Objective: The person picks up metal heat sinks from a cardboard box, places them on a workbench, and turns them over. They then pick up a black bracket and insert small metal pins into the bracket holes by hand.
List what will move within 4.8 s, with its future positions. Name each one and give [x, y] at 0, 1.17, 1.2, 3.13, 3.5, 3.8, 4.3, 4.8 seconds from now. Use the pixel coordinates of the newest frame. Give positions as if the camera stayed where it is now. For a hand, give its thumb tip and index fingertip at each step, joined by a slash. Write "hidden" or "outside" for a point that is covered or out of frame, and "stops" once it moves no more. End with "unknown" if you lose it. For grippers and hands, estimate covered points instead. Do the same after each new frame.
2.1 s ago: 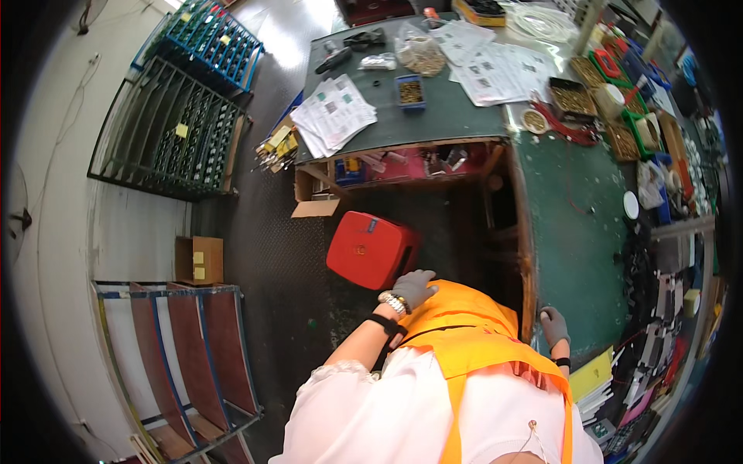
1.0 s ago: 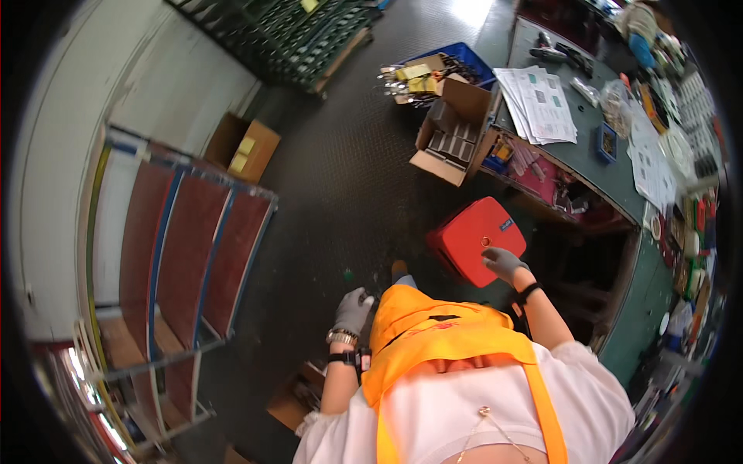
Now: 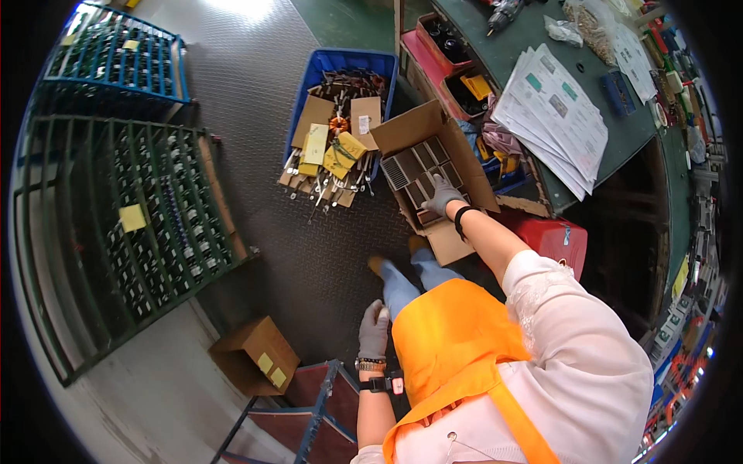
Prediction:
finned aluminum heat sink: hidden hidden hidden hidden [440, 187] [451, 204] stops
finned aluminum heat sink: hidden hidden hidden hidden [440, 187] [451, 204] stops
finned aluminum heat sink: hidden hidden hidden [442, 239] [398, 249] hidden hidden hidden
finned aluminum heat sink: hidden hidden hidden [442, 239] [398, 249] hidden hidden hidden
finned aluminum heat sink: hidden [425, 185] [423, 194] [386, 223] hidden hidden hidden hidden
finned aluminum heat sink: hidden [425, 185] [423, 194] [386, 223] hidden hidden hidden hidden
left hand: [387, 311]/[381, 302] [393, 208]/[393, 206] [396, 210]/[396, 205] [365, 222]/[370, 219] unknown
right hand: [425, 206]/[437, 174] [429, 185]/[440, 166] [429, 191]/[440, 173] [451, 229]/[457, 213] [420, 237]/[427, 223] [459, 219]/[456, 200] [452, 210]/[451, 205] [453, 208]/[453, 207]

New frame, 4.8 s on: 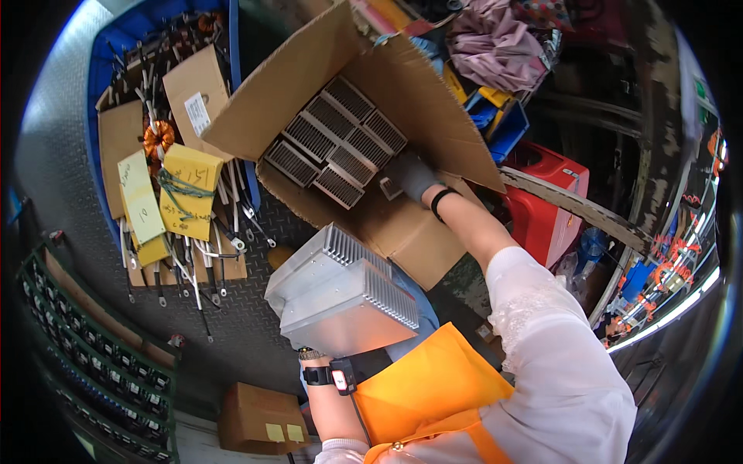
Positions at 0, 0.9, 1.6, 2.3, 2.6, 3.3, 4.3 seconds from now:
finned aluminum heat sink: [391, 187] [537, 400] [617, 338] [655, 251] [663, 206] [659, 174] [656, 174]
finned aluminum heat sink: [391, 187] [536, 399] [616, 338] [655, 251] [661, 206] [659, 174] [659, 173]
finned aluminum heat sink: hidden hidden hidden [671, 206] [663, 170] [666, 160] [666, 160]
finned aluminum heat sink: hidden hidden hidden [671, 206] [663, 170] [666, 160] [666, 160]
finned aluminum heat sink: hidden hidden hidden [667, 177] [657, 145] [655, 139] [655, 139]
finned aluminum heat sink: hidden hidden hidden [667, 177] [657, 145] [655, 139] [655, 139]
right hand: [397, 178]/[395, 175] [520, 402]/[525, 365] [605, 341]/[601, 332] [646, 257]/[642, 252] [655, 210]/[650, 208] [651, 179]/[648, 179] [651, 183]/[649, 184]

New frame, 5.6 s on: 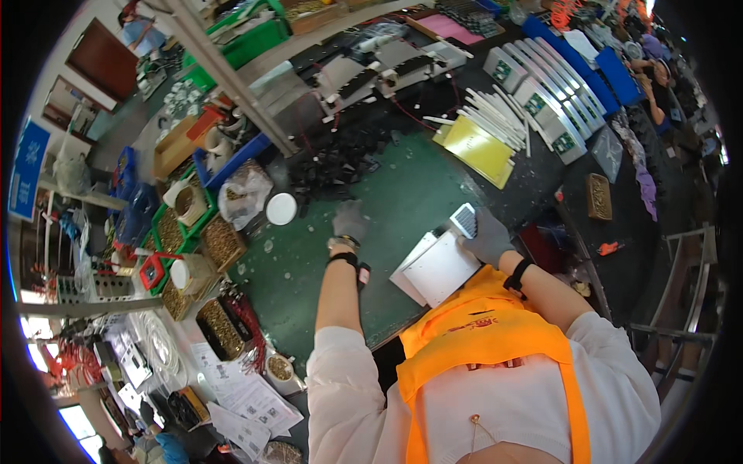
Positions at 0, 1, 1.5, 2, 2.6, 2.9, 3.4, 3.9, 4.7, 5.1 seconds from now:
finned aluminum heat sink: [461, 223] [382, 277] [301, 312] [294, 310] [286, 311] [286, 311] [290, 306] [268, 293] [254, 284] [254, 283]
finned aluminum heat sink: [461, 223] [391, 274] [336, 270] [323, 265] [320, 258] [316, 265] [325, 273] [321, 270] [301, 249] [299, 248]
left hand: [366, 218]/[359, 201] [343, 292]/[372, 262] [279, 306]/[288, 309] [298, 296]/[276, 278] [355, 306]/[319, 282] [343, 281]/[324, 274] [334, 315]/[307, 300] [307, 309]/[286, 290] [292, 299]/[269, 279] [342, 298]/[326, 278]
right hand: [463, 235]/[475, 217] [420, 233]/[412, 222] [357, 242]/[359, 216] [346, 288]/[329, 275] [340, 247]/[344, 237] [346, 254]/[347, 250] [365, 296]/[341, 259] [365, 280]/[332, 252] [342, 260]/[313, 229] [407, 213]/[408, 197]

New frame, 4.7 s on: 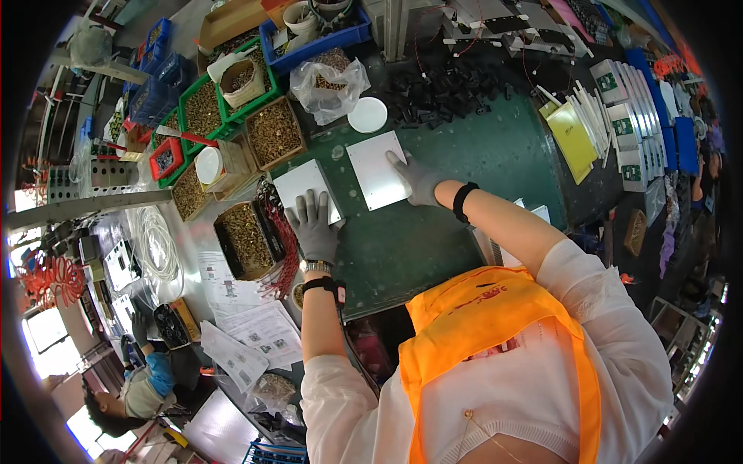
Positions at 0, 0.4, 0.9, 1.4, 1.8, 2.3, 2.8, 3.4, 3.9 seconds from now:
finned aluminum heat sink: [528, 226] [528, 226] [523, 238] [515, 247] [516, 235] [498, 195] [468, 178] [459, 157] [457, 160]
finned aluminum heat sink: [528, 226] [528, 226] [523, 238] [514, 247] [522, 229] [556, 182] [558, 137] [539, 139] [538, 144]
left hand: [341, 221]/[323, 192] [405, 235]/[394, 209] [486, 251]/[486, 239] [470, 248]/[472, 242] [465, 237]/[461, 224] [447, 176]/[459, 177] [460, 150]/[443, 146] [466, 199]/[453, 155] [469, 205]/[453, 161]
right hand: [415, 194]/[391, 151] [502, 173]/[504, 156] [527, 227]/[523, 216] [524, 248]/[524, 220] [525, 239]/[527, 207] [555, 191]/[548, 167] [583, 142]/[567, 131] [537, 168]/[535, 142] [539, 170]/[539, 143]

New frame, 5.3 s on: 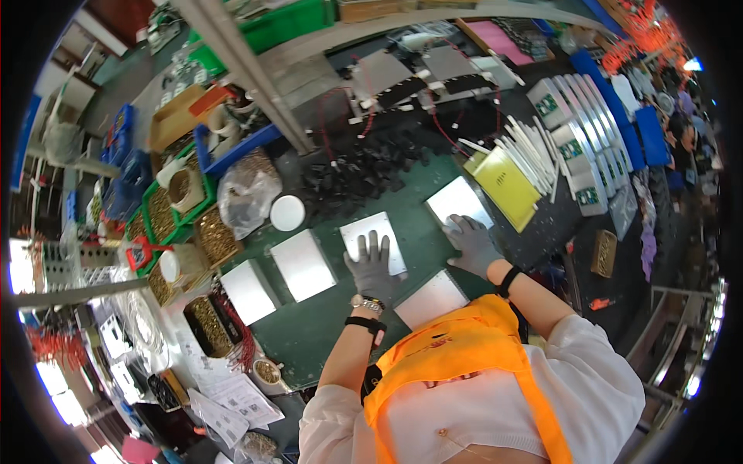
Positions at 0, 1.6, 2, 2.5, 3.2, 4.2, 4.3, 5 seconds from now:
finned aluminum heat sink: [373, 245] [385, 220] stops
finned aluminum heat sink: [460, 209] [449, 186] stops
finned aluminum heat sink: [432, 302] [432, 302] [432, 302] [430, 301] [412, 332] [302, 350] [303, 352] [284, 360]
finned aluminum heat sink: [432, 302] [432, 302] [432, 302] [430, 301] [442, 301] [403, 301] [401, 300] [361, 331]
left hand: [405, 273]/[386, 238] [338, 255]/[301, 237] [339, 262]/[306, 247] [410, 306]/[395, 294] [408, 305]/[412, 295] [329, 340]/[290, 326] [334, 342]/[294, 326] [310, 349]/[273, 336]
right hand: [452, 259]/[448, 225] [442, 226]/[439, 189] [446, 245]/[447, 217] [452, 282]/[452, 275] [450, 290]/[448, 272] [419, 319]/[415, 281] [417, 314]/[421, 271] [382, 346]/[364, 310]

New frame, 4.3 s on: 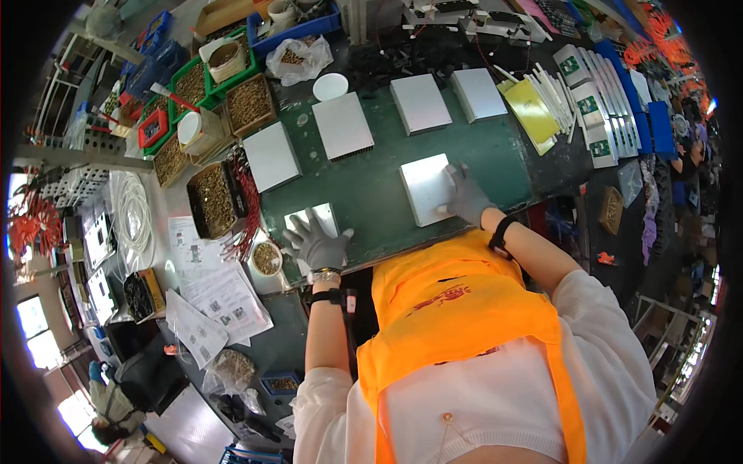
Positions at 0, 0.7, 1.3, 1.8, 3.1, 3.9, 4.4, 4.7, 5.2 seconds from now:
finned aluminum heat sink: [312, 235] [288, 246] stops
finned aluminum heat sink: [428, 189] [382, 216] [376, 218] [377, 219] [375, 217] [373, 211] [368, 215] stops
left hand: [347, 234]/[306, 208] [318, 240]/[280, 220] [380, 250]/[353, 222] [385, 241]/[363, 221] [382, 231]/[357, 215] [347, 234]/[348, 229] [346, 238]/[350, 231] stops
right hand: [441, 210]/[449, 167] [400, 242]/[387, 197] [397, 242]/[387, 199] [404, 243]/[395, 214] [401, 244]/[394, 220] [400, 231]/[402, 208] [397, 243]/[402, 208] stops

